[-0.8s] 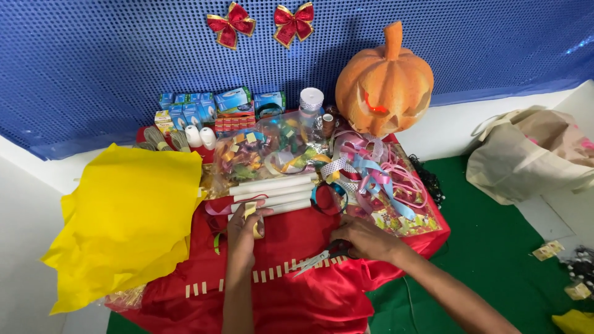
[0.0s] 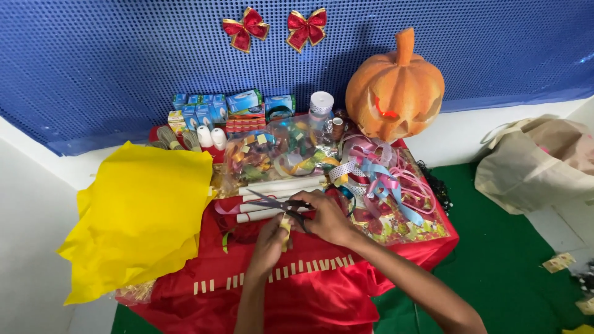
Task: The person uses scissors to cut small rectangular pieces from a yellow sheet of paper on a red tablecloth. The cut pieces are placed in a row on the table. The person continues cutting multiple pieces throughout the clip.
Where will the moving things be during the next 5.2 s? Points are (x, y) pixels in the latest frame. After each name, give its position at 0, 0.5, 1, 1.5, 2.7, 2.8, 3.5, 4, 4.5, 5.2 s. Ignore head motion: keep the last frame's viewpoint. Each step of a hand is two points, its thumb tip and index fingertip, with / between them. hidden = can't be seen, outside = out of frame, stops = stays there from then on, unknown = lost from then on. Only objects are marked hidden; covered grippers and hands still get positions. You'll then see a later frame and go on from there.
black-handled scissors: (283, 206) (286, 204) (302, 197) (321, 225) (317, 223) (318, 223) (316, 223) (318, 224) (320, 217) (317, 225)
roll of yellow tape: (285, 232) (289, 230) (287, 227) (284, 228) (284, 228) (285, 228) (283, 228) (283, 231) (264, 221) (258, 218)
left hand: (286, 230)/(296, 227) (294, 228)/(298, 216) (290, 219)/(300, 215) (287, 217)/(292, 230) (288, 218)/(300, 220) (288, 218)/(300, 220) (287, 218)/(299, 221) (289, 220)/(300, 223) (275, 212)/(276, 207) (276, 213)/(269, 208)
right hand: (295, 223)/(290, 202) (294, 227)/(292, 216) (302, 226)/(305, 214) (329, 248)/(337, 235) (328, 245)/(332, 237) (329, 246)/(334, 238) (327, 245)/(332, 238) (327, 243)/(327, 238) (342, 224)/(331, 218) (338, 240)/(330, 216)

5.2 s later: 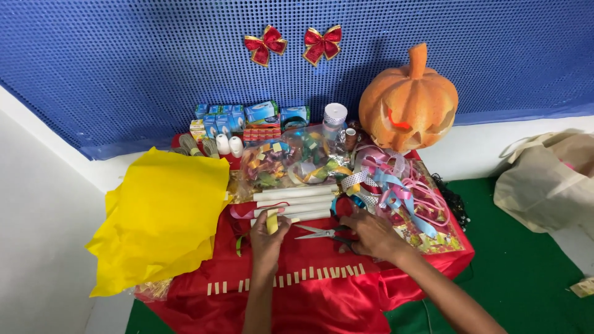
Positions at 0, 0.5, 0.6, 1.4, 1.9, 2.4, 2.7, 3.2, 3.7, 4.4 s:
black-handled scissors: (329, 233) (325, 202) (324, 208) (350, 262) (349, 265) (360, 228) (318, 210) (295, 213) (297, 211) (335, 231)
roll of yellow tape: (272, 223) (281, 224) (282, 224) (271, 228) (276, 228) (283, 231) (298, 234) (301, 235) (302, 234) (297, 232)
small cut strip of yellow tape: hidden (304, 219) (304, 220) (369, 267) stops
left hand: (289, 219)/(283, 214) (298, 219)/(291, 211) (299, 220)/(291, 212) (277, 216)/(278, 208) (281, 216)/(283, 210) (284, 227)/(292, 215) (301, 229)/(309, 223) (303, 236)/(308, 230) (306, 234)/(309, 225) (301, 223)/(310, 228)
right hand: (349, 248)/(342, 224) (310, 218)/(312, 208) (309, 218)/(312, 209) (371, 261)/(357, 258) (365, 263)/(357, 257) (362, 254)/(363, 240) (315, 225)/(317, 215) (314, 225)/(301, 207) (314, 234)/(304, 216) (344, 256)/(347, 243)

